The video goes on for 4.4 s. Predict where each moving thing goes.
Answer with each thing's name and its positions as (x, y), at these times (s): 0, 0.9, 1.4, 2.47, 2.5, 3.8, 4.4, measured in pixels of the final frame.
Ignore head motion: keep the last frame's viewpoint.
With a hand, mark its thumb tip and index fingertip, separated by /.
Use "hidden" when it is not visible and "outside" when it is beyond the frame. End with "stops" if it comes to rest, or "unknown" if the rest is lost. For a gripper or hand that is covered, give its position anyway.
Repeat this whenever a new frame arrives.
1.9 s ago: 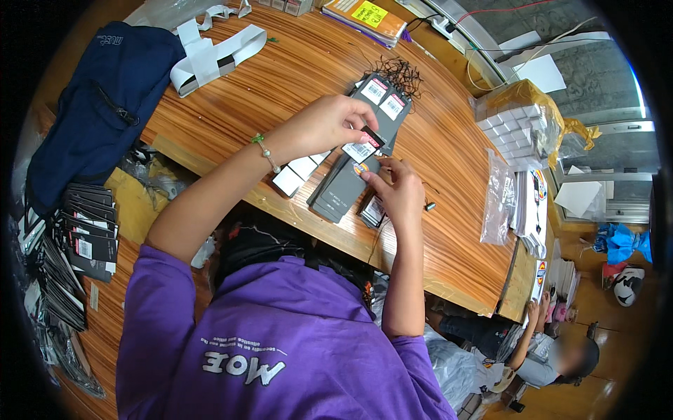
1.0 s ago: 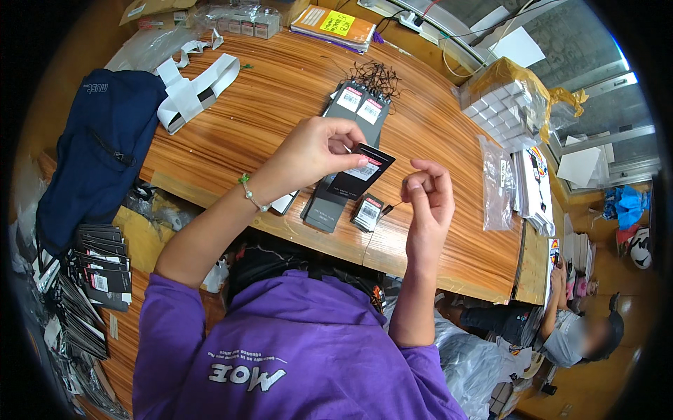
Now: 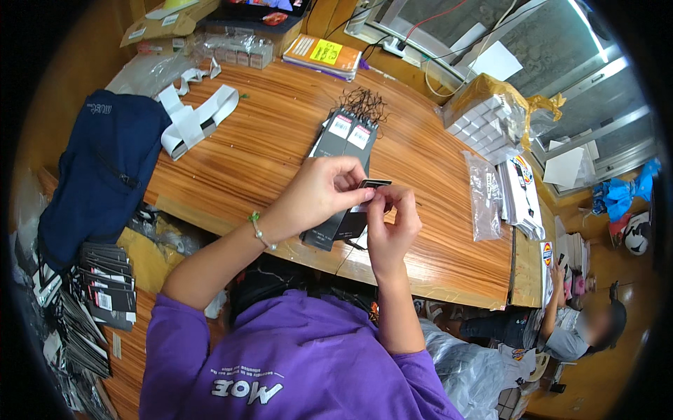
black hang tag set with barcode label: (360, 208) (371, 204) (346, 153) (418, 229) (420, 223) (352, 207) (339, 187)
black string with plastic seal: (354, 243) hidden hidden hidden hidden (363, 178) hidden
left hand: (370, 193)/(359, 192) (372, 221)/(370, 208) (362, 200)/(370, 193) (333, 171)/(345, 138) (327, 174)/(337, 143) (345, 177)/(343, 162) (335, 187)/(336, 177)
right hand: (378, 193)/(382, 192) (382, 208)/(381, 200) (385, 196)/(377, 183) (472, 227)/(467, 221) (471, 230)/(467, 224) (362, 184)/(369, 169) (349, 190)/(356, 175)

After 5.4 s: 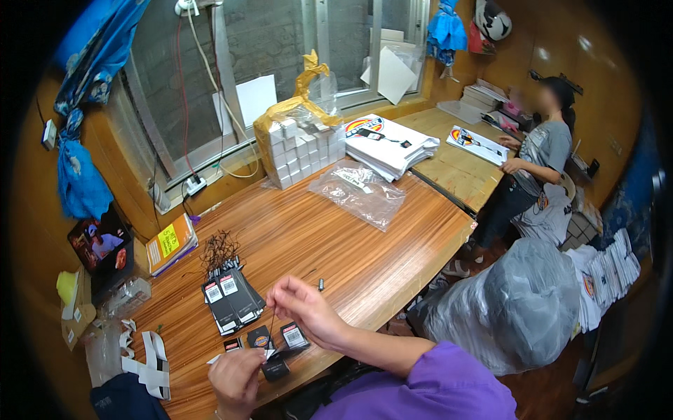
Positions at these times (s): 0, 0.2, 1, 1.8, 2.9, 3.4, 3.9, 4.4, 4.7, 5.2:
black hang tag set with barcode label: (272, 364) (273, 382) (228, 357) (202, 337) (177, 332) (188, 350) (204, 376) (197, 360) (195, 362) (190, 365)
black string with plastic seal: (271, 325) (258, 328) (196, 334) (189, 336) (164, 332) (179, 340) stops
left hand: (259, 362)/(260, 360) (231, 361)/(229, 358) (208, 376)/(202, 348) (207, 351)/(196, 340) (172, 333)/(168, 324) (180, 334)/(181, 332) (187, 339)/(189, 340) (186, 339)/(189, 341) (185, 338)/(191, 340) (176, 335)/(185, 341)
right hand: (272, 299)/(269, 303) (217, 295)/(215, 299) (180, 308)/(184, 309) (178, 299)/(182, 299) (186, 313)/(177, 303) (192, 333)/(177, 317) (191, 342)/(184, 326) (194, 340)/(195, 333) stops

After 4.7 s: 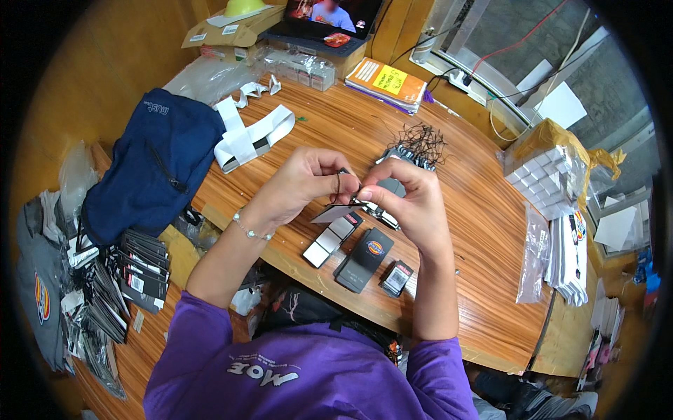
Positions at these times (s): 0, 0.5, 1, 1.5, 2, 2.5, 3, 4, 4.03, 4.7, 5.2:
black hang tag set with barcode label: (335, 213) (330, 212) (340, 213) (375, 208) (401, 170) (395, 183) (407, 187) (385, 180) (385, 180) (385, 180) hidden
black string with plastic seal: (341, 178) (338, 174) (338, 180) (360, 152) (455, 140) (440, 143) (432, 152) hidden hidden hidden hidden
left hand: (354, 180)/(353, 187) (355, 170)/(346, 180) (354, 182)/(349, 187) (356, 159)/(356, 148) (401, 189)/(384, 153) (395, 168)/(405, 155) (404, 179)/(415, 161) (354, 199)/(352, 165) (355, 200)/(353, 166) (389, 176)/(376, 173) (386, 182)/(386, 176)
right hand: (359, 191)/(367, 189) (359, 188)/(360, 190) (360, 188)/(361, 186) (372, 159)/(360, 176) (448, 138)/(427, 133) (478, 117)/(466, 125) (462, 106)/(456, 115) (447, 196)/(443, 193) (445, 209)/(441, 205) (422, 186)/(418, 192) (405, 177)/(401, 179)

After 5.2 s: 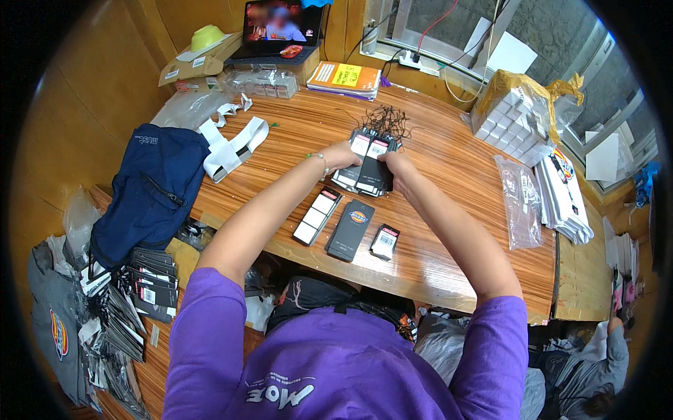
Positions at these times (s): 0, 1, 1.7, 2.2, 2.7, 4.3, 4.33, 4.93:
stack of strung black hang tags: (368, 164) (374, 156) (382, 154) (389, 159) (395, 146) (392, 152) (392, 152) (386, 146)
left hand: (360, 163)/(360, 159) (360, 147)/(370, 146) (378, 152)/(374, 136) (381, 127)/(381, 138) (388, 125)/(374, 124) (397, 138)/(396, 128) (397, 137)/(396, 127) (398, 145)/(393, 126)
right hand: (377, 156)/(375, 159) (405, 154)/(392, 153) (402, 144)/(393, 137) (393, 131)/(384, 138) (396, 118)/(387, 131) (393, 178)/(401, 135) (392, 177)/(400, 135) (388, 173)/(398, 133)

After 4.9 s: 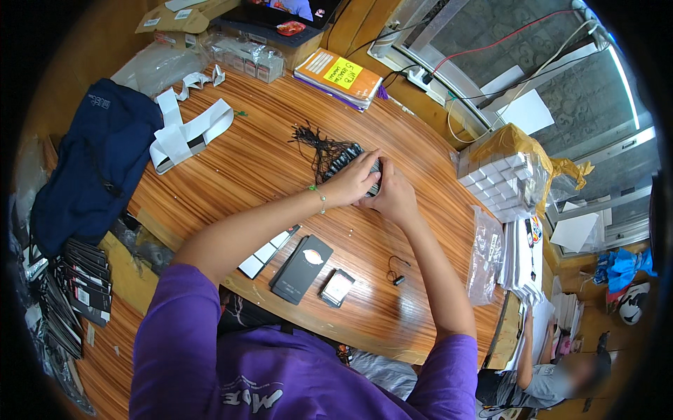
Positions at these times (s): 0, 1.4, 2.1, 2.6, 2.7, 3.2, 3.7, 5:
stack of strung black hang tags: (366, 175) (366, 175) (362, 174) (415, 163) (420, 155) (450, 167) (485, 158) (518, 190)
left hand: (378, 175)/(379, 150) (374, 179)/(374, 147) (368, 158)/(363, 137) (399, 195)/(391, 115) (414, 206)/(399, 112) (419, 214)/(415, 128) (401, 218)/(412, 190) (453, 235)/(458, 167)
right hand: (358, 203)/(382, 160) (359, 199)/(382, 160) (359, 200)/(380, 169) (432, 184)/(423, 136) (449, 182)/(436, 132) (451, 200)/(436, 147) (474, 200)/(461, 139) (512, 234)/(504, 161)

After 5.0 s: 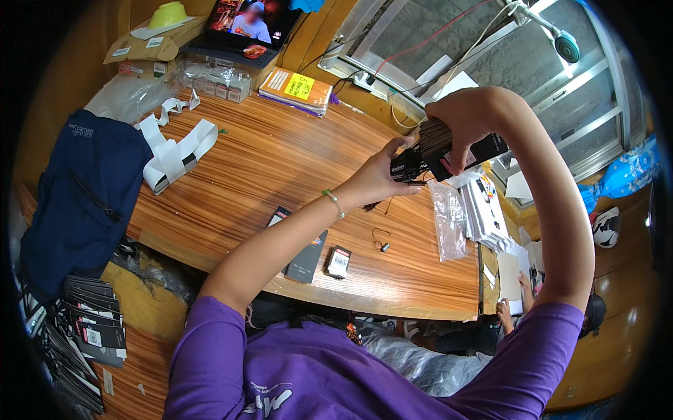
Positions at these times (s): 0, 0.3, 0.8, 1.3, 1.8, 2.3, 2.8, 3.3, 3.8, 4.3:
stack of strung black hang tags: (459, 145) (457, 148) (461, 149) (466, 130) (446, 137) (424, 148) (287, 149) (262, 149) stops
left hand: (420, 188)/(411, 142) (412, 190)/(407, 178) (358, 161)/(347, 177) (353, 169)/(351, 139) (388, 179)/(386, 177) (333, 108)/(336, 116) (292, 66)/(295, 76) (283, 81)/(282, 91) (289, 88)/(287, 97) (294, 92)/(292, 100)
right hand: (461, 172)/(444, 128) (461, 175)/(443, 131) (462, 174)/(444, 133) (468, 154)/(450, 109) (452, 162)/(437, 117) (422, 161)/(403, 138) (287, 132)/(295, 120) (262, 127)/(271, 129) (261, 127)/(278, 128) (268, 125)/(285, 129)

